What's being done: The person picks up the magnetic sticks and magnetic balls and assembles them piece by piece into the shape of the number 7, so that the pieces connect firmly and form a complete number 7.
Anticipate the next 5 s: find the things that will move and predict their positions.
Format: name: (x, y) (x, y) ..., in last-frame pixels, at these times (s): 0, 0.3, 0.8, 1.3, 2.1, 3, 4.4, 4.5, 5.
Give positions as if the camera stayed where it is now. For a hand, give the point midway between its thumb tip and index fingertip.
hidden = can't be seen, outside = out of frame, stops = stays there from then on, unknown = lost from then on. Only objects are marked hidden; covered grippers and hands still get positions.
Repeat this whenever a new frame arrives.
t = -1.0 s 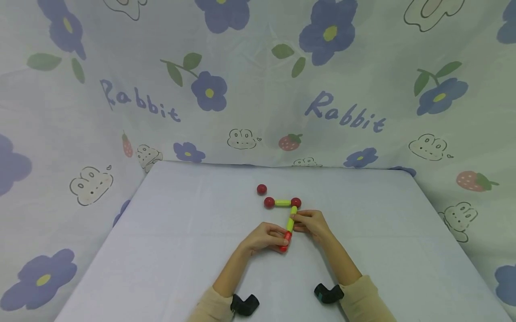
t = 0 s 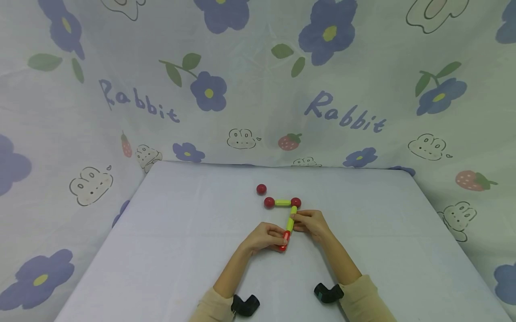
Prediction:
red magnetic stick: (285, 241) (282, 241) (280, 237) (277, 232) (274, 233) (272, 233) (271, 229) (272, 229) (277, 232)
left hand: (282, 242) (281, 241) (277, 238) (272, 237) (266, 236) (267, 232) (268, 232) (270, 234) (274, 232)

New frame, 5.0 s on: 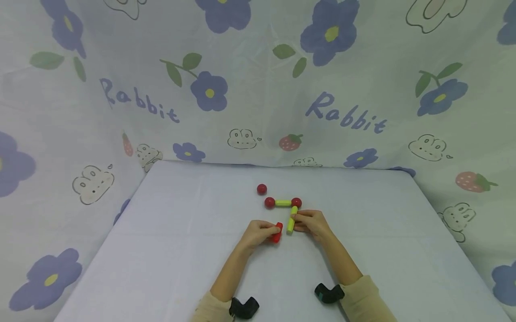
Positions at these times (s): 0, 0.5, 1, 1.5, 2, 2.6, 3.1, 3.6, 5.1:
red magnetic stick: (277, 233) (281, 237) (285, 239) stops
left hand: (274, 232) (278, 237) (282, 239) (283, 239) (284, 237) (285, 235) stops

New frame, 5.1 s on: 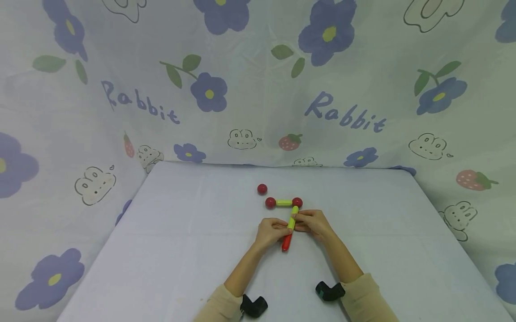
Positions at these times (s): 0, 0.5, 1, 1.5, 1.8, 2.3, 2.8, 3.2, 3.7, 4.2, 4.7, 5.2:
left hand: (284, 231) (285, 231) (285, 230) (286, 230) (286, 231) (286, 233) (286, 234) (286, 233) (288, 233) (288, 231) (287, 231) (259, 207)

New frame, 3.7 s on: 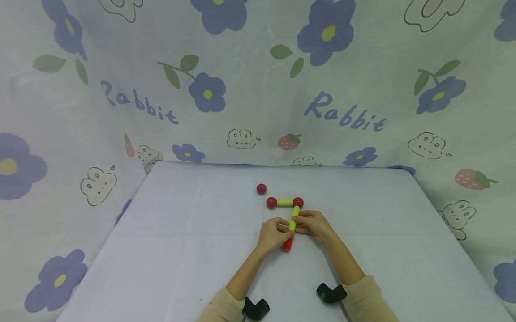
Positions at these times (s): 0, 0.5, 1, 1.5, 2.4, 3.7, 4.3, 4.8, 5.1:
red magnetic ball: (261, 189) (261, 189) (261, 189) (261, 189) (265, 186) (257, 189) (259, 227) (269, 243) (275, 249)
left hand: (288, 233) (287, 231) (286, 231) (258, 207) (252, 182) (253, 189) (255, 229) (266, 246) (271, 252)

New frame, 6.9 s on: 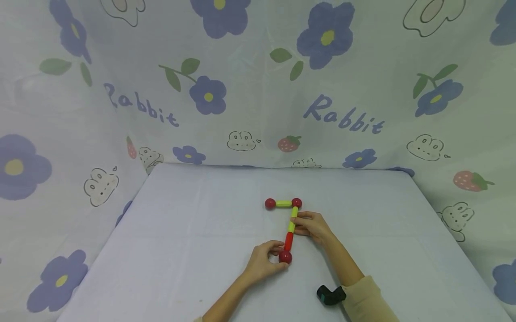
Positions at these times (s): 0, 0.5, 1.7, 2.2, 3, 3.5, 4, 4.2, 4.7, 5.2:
red magnetic stick: (289, 241) (287, 241) (286, 238) (286, 229) stops
red magnetic ball: (285, 258) (283, 256) (282, 253) (282, 243) stops
left hand: (282, 258) (281, 257) (280, 252) (279, 242) (283, 226) stops

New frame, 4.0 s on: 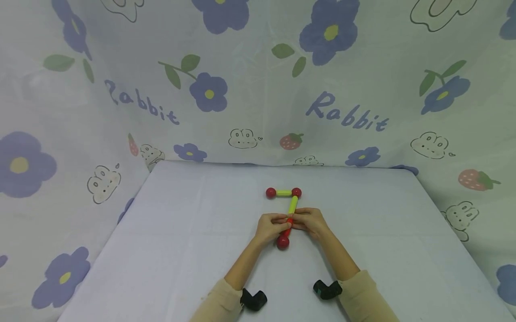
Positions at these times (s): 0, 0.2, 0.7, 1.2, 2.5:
left hand: (285, 223) (285, 223) (285, 223) (284, 222) (276, 247)

